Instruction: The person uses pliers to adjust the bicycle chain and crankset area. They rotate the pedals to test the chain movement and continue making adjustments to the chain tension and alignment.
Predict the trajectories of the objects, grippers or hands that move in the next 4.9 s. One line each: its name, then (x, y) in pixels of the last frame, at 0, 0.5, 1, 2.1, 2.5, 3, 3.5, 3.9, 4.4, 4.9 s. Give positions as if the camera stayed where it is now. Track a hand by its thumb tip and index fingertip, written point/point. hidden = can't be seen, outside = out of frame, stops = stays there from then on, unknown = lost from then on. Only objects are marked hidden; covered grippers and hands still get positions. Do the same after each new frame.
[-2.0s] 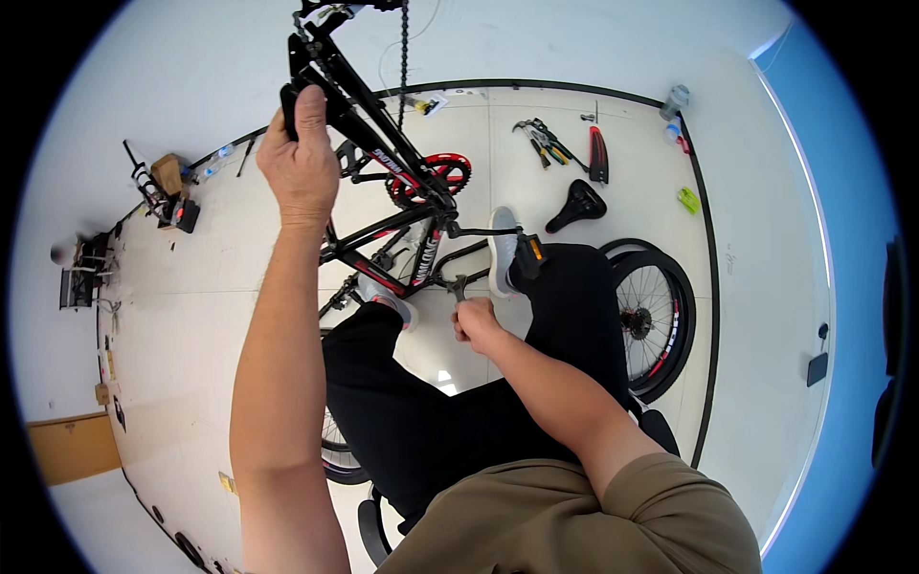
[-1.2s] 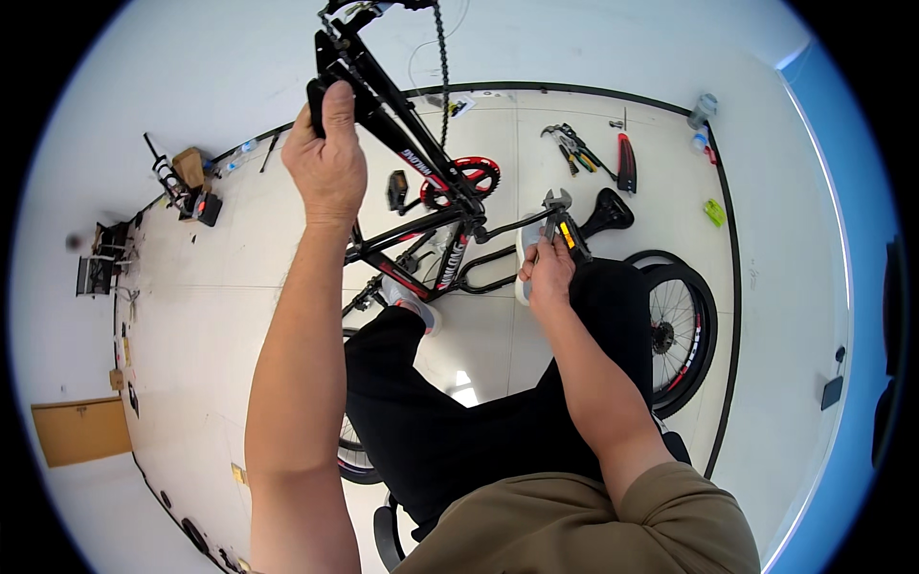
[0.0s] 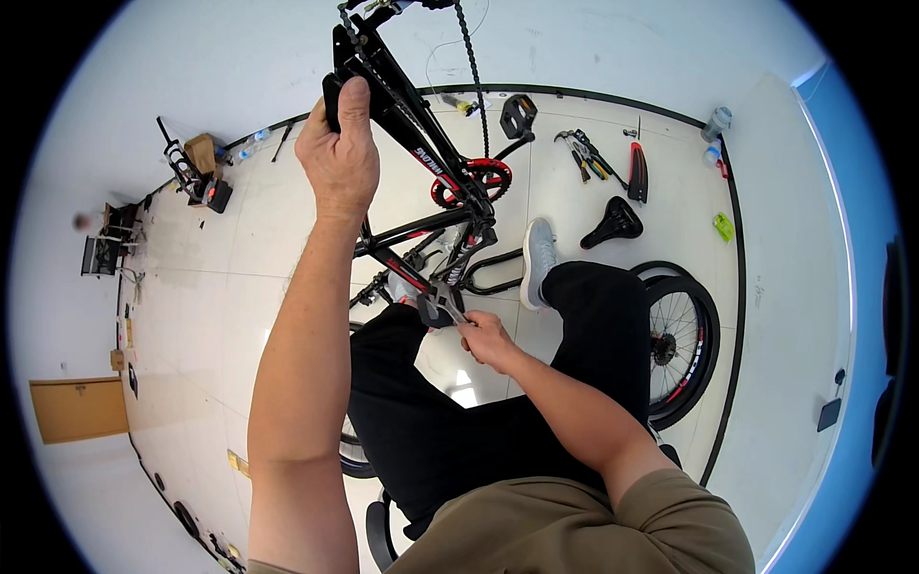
black bicycle frame with red crankset: (459, 198) (458, 199) (459, 197) (444, 197) (449, 195) (448, 193) (450, 186) (467, 176) (466, 165) (476, 168)
adjustable wrench: (455, 314) (497, 295) (521, 277) (504, 274) (537, 250) (571, 225) (554, 222) (535, 170) (517, 142) (499, 134)
bicycle chain: (480, 100) (435, 82) (424, 79) (431, 87) (431, 87) (441, 86) (477, 85) (486, 91) (480, 84) (462, 123)
left hand: (359, 82)/(362, 113) (355, 86)/(365, 102) (352, 83)/(360, 113) (360, 77)/(366, 107) (361, 73)/(367, 108) (364, 68)/(369, 103) (344, 86)/(357, 113) (311, 100)/(328, 122) (290, 135)/(326, 152) (287, 138)/(330, 151)
right hand: (461, 325)/(457, 331) (494, 306)/(491, 309) (514, 282)/(512, 285) (504, 286)/(499, 290) (521, 270)/(524, 282) (559, 236)/(558, 248) (531, 226)/(526, 224) (505, 181)/(505, 177) (490, 159)/(490, 144) (481, 156)/(483, 144)

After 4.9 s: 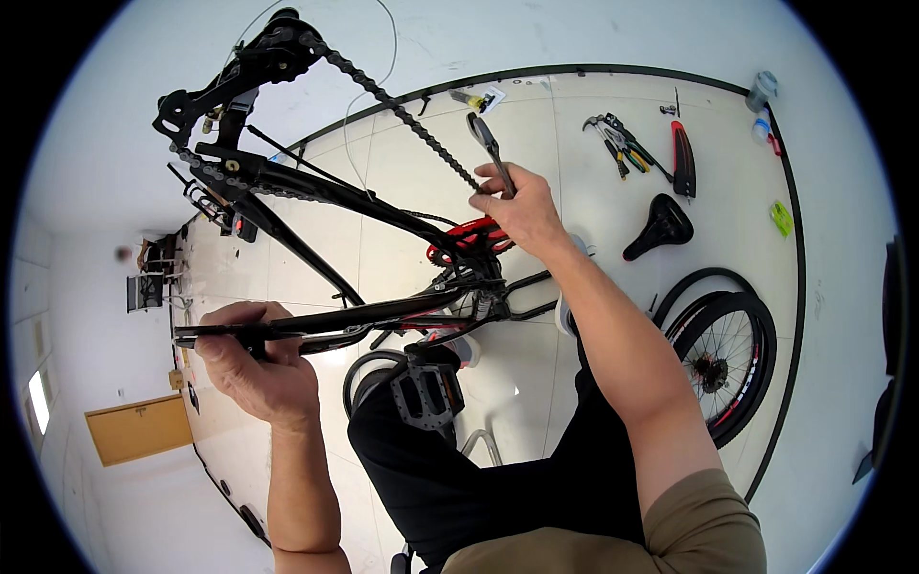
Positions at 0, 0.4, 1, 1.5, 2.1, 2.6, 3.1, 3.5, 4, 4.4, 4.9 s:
black bicycle frame with red crankset: (438, 276) (451, 272) (454, 268) (458, 267) (454, 264) (450, 263) (450, 266) (449, 273) (413, 297) (422, 294) (435, 286)
adjustable wrench: (498, 162) (584, 129) (612, 132) (591, 142) (571, 170) (572, 173) (575, 189) (562, 207) (561, 202) (517, 191) (496, 200)
bicycle chain: (448, 158) (512, 121) (543, 114) (528, 139) (515, 157) (517, 156) (519, 167) (491, 174) (426, 192) (465, 155) (451, 164)
left hand: (194, 345)/(255, 309) (193, 349)/(254, 312) (186, 342)/(247, 306) (184, 356)/(246, 316) (187, 374)/(248, 325) (188, 385)/(250, 322) (186, 376)/(244, 321) (189, 370)/(250, 317) (210, 354)/(253, 306) (216, 345)/(249, 300) (210, 353)/(247, 306)
right hand: (477, 198)/(481, 178) (547, 145)/(555, 142) (574, 134)/(587, 143) (567, 163)/(575, 164) (566, 188)/(571, 187) (566, 192)/(570, 192) (570, 206)/(570, 212) (559, 231)/(562, 233) (543, 187)/(542, 214) (500, 199)/(504, 208) (491, 223)/(493, 216)

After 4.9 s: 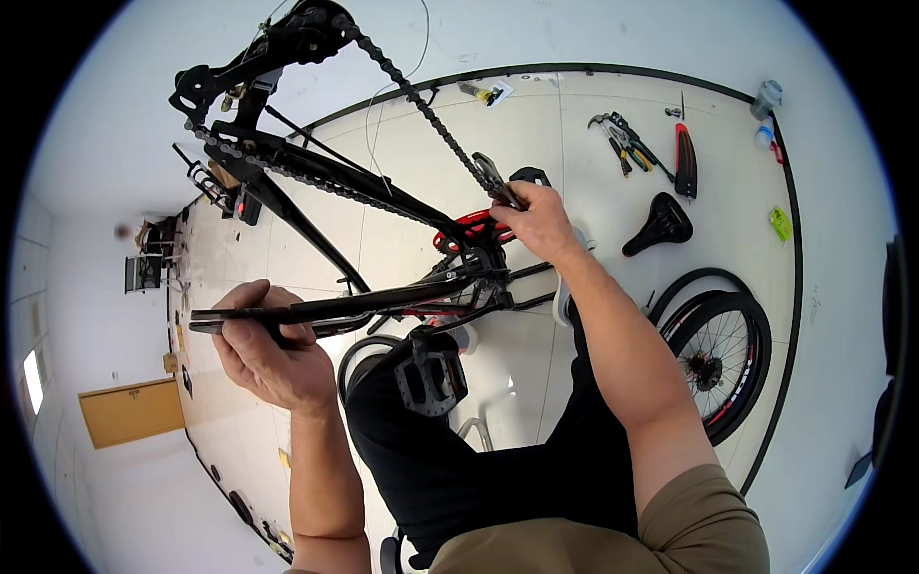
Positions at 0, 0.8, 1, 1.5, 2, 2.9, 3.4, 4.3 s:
black bicycle frame with red crankset: (445, 265) (443, 269) (450, 267) (457, 265) (452, 263) (481, 242) stops
adjustable wrench: (503, 189) (515, 196) (519, 190) (524, 187) (533, 177) (553, 208) (555, 207) (559, 190)
bicycle chain: (459, 152) (478, 148) (487, 140) (494, 140) (529, 121) (536, 137) (538, 133) (547, 126)
left hand: (218, 323)/(257, 278) (421, 298)/(418, 282) (415, 243)/(404, 222) (423, 240)/(423, 235) (447, 255)/(440, 247) stops
right hand: (496, 211)/(498, 205) (501, 213)/(504, 206) (507, 211)/(509, 205) (512, 209)/(512, 204) (521, 202)/(519, 193) (523, 198)/(527, 193) (525, 199)/(530, 193) (529, 200)/(556, 203)

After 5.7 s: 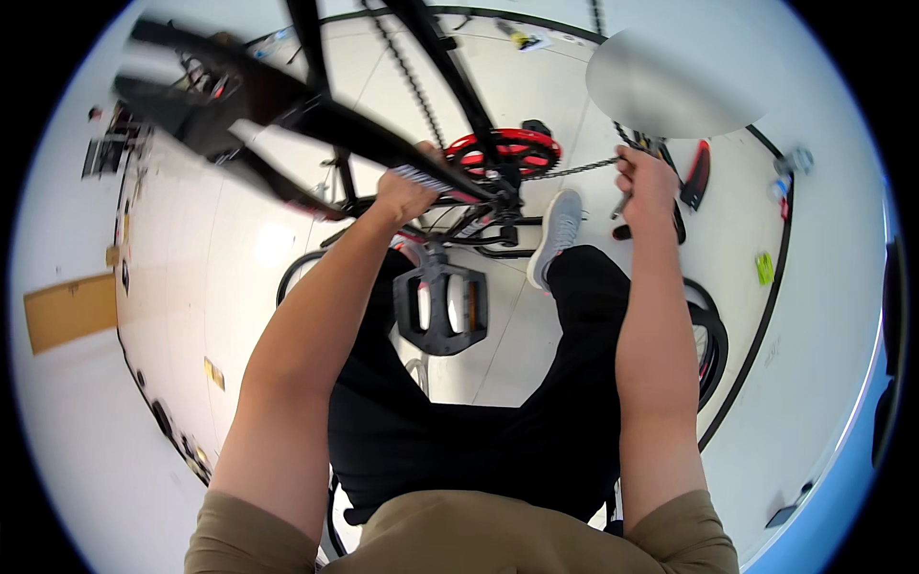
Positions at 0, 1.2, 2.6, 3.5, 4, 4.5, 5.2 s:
adjustable wrench: (629, 172) (652, 155) (605, 126) (533, 100) (566, 110) (549, 96) (580, 125)
bicycle chain: (596, 165) (635, 118) (561, 104) (527, 99) (564, 97) (562, 77) (553, 97)
left hand: (442, 173)/(439, 165) (454, 170)/(444, 172) (456, 171)/(449, 174) (462, 176)/(453, 176) (471, 173)/(456, 177) (471, 170)/(456, 176) (462, 169)/(451, 177)
right hand: (622, 149)/(627, 151) (652, 132)/(642, 138) (623, 90)/(583, 116) (528, 110)/(526, 125) (534, 116)/(537, 118) (521, 98)/(527, 107) (545, 116)/(552, 105)

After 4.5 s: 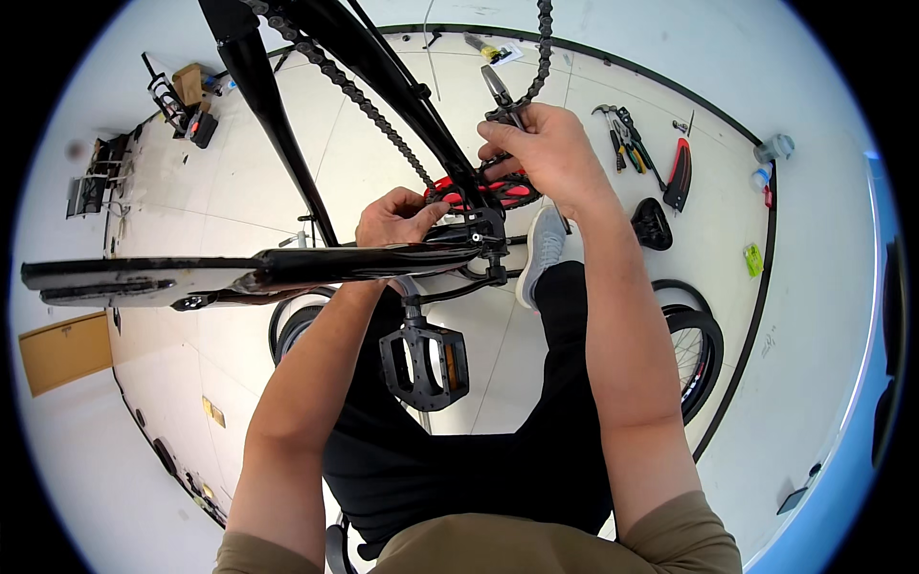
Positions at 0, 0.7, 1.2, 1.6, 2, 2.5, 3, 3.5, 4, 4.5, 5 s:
adjustable wrench: (517, 122) (552, 150) (532, 155) (525, 155) (505, 150) (500, 151) (499, 150) (502, 140) (556, 133) (576, 153) (564, 170)
bicycle chain: (528, 98) (520, 120) (514, 114) (509, 110) (514, 116) (501, 111) (506, 113) (503, 110) (476, 137) (457, 130) (453, 135)
left hand: (443, 205)/(429, 211) (434, 204)/(423, 213) (432, 204)/(423, 212) (434, 204)/(426, 211) (441, 205)/(429, 210) (435, 200)/(428, 213) (437, 195)/(430, 209) (433, 195)/(425, 208) (420, 193)/(417, 207) (411, 188)/(409, 205) (404, 194)/(405, 202)
right hand: (487, 130)/(494, 136) (514, 145)/(520, 132) (498, 160)/(503, 145) (488, 164)/(491, 153) (486, 158)/(474, 152) (477, 162)/(470, 156) (482, 163)/(470, 155) (485, 164)/(477, 147) (542, 144)/(528, 130) (557, 140)/(551, 140) (541, 171)/(545, 168)

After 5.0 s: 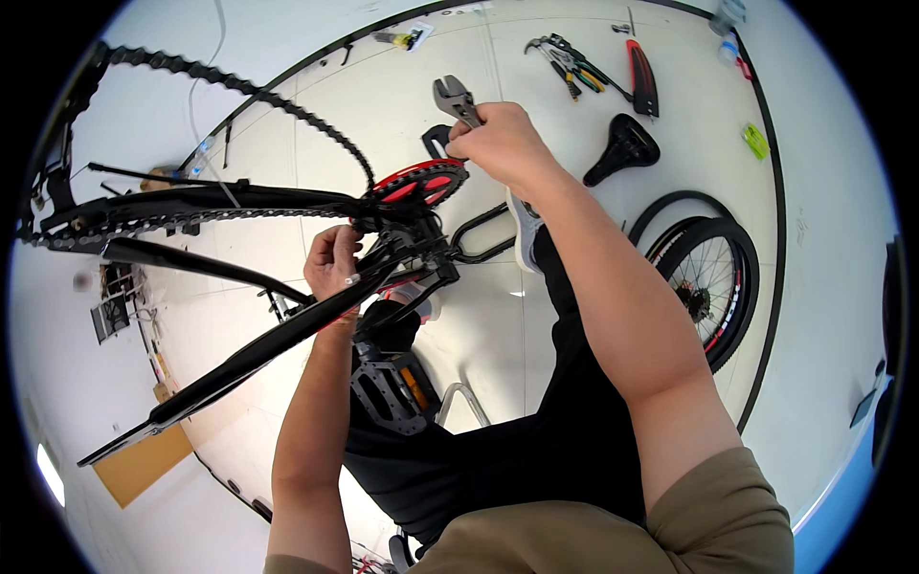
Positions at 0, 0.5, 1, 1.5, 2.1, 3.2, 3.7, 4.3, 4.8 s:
adjustable wrench: (481, 135) (481, 148) (486, 147) (487, 145) (493, 141) (455, 106) (530, 75) (514, 84) (512, 91)
bicycle chain: (359, 155) (373, 150) (383, 146) (389, 145) (401, 131) (415, 91) (484, 74) (474, 93) (474, 82)
left hand: (345, 227)/(353, 231) (354, 227)/(358, 229) (359, 222)/(360, 223) stops
right hand: (456, 148)/(461, 142) (442, 165)/(461, 159) (442, 165)/(463, 160) (446, 163)/(463, 156) (458, 160)/(471, 151) (404, 123)/(405, 123) (476, 59)/(474, 65) (462, 88)/(469, 91) (462, 87)/(469, 84)

